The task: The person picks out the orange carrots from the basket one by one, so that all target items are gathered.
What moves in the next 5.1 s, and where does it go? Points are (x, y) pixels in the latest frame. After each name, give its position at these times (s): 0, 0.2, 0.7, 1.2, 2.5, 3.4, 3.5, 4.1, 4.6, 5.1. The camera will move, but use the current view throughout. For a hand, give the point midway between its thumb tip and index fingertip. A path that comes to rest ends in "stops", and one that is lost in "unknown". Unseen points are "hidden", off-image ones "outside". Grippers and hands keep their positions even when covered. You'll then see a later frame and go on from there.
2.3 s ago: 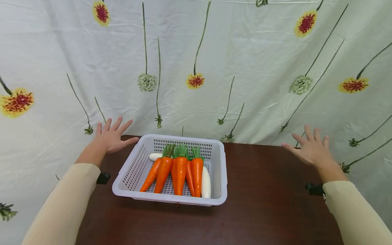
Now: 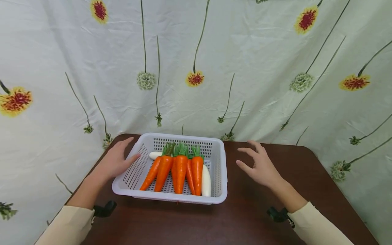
right hand: (229, 156) (225, 157) (213, 160) (202, 157) (186, 155) (185, 162) (185, 162) (185, 160) (186, 158) (187, 154)

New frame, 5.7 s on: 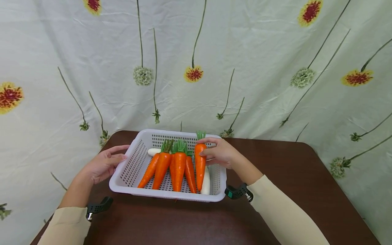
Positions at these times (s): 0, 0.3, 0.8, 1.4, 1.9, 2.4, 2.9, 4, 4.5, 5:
orange carrot with green top: (200, 163) (203, 162) (209, 161) (219, 159) (229, 157) (237, 160) (236, 169) (237, 173) stops
right hand: (190, 148) (192, 147) (200, 147) (211, 145) (224, 144) (230, 148) (229, 157) (228, 162) stops

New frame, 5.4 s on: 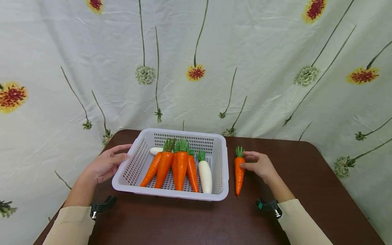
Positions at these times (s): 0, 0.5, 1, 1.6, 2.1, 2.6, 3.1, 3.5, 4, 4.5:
right hand: (233, 159) (230, 154) (222, 152) (211, 152) (197, 153) (183, 153) (175, 158) (173, 157) stops

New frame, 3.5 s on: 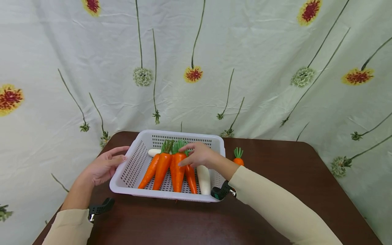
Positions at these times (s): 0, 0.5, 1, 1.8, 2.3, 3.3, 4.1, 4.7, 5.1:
orange carrot with green top: (180, 170) (180, 170) (179, 170) (180, 168) (181, 165) (192, 158) (199, 159) (207, 159) (214, 161)
right hand: (171, 159) (169, 158) (168, 158) (170, 155) (170, 150) (180, 142) (190, 143) (198, 144) (206, 145)

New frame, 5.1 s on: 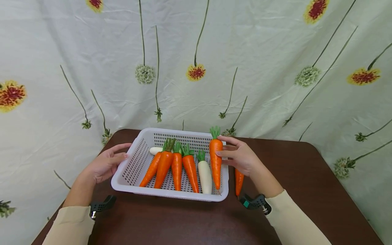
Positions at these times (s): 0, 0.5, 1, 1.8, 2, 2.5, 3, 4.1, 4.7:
orange carrot with green top: (216, 161) (226, 160) (238, 160) (251, 169) (251, 171) (250, 174) (249, 174) (248, 175) (249, 178)
right hand: (209, 144) (219, 145) (232, 146) (244, 156) (244, 159) stops

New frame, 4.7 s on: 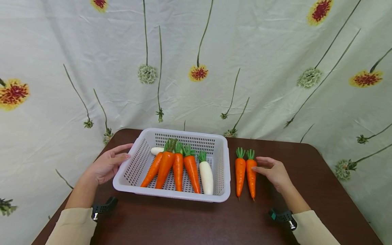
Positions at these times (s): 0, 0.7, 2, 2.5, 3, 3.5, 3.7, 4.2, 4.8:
right hand: (246, 163) (242, 158) (218, 155) (207, 153) (198, 153) (188, 152) (185, 153) (181, 154) (179, 159)

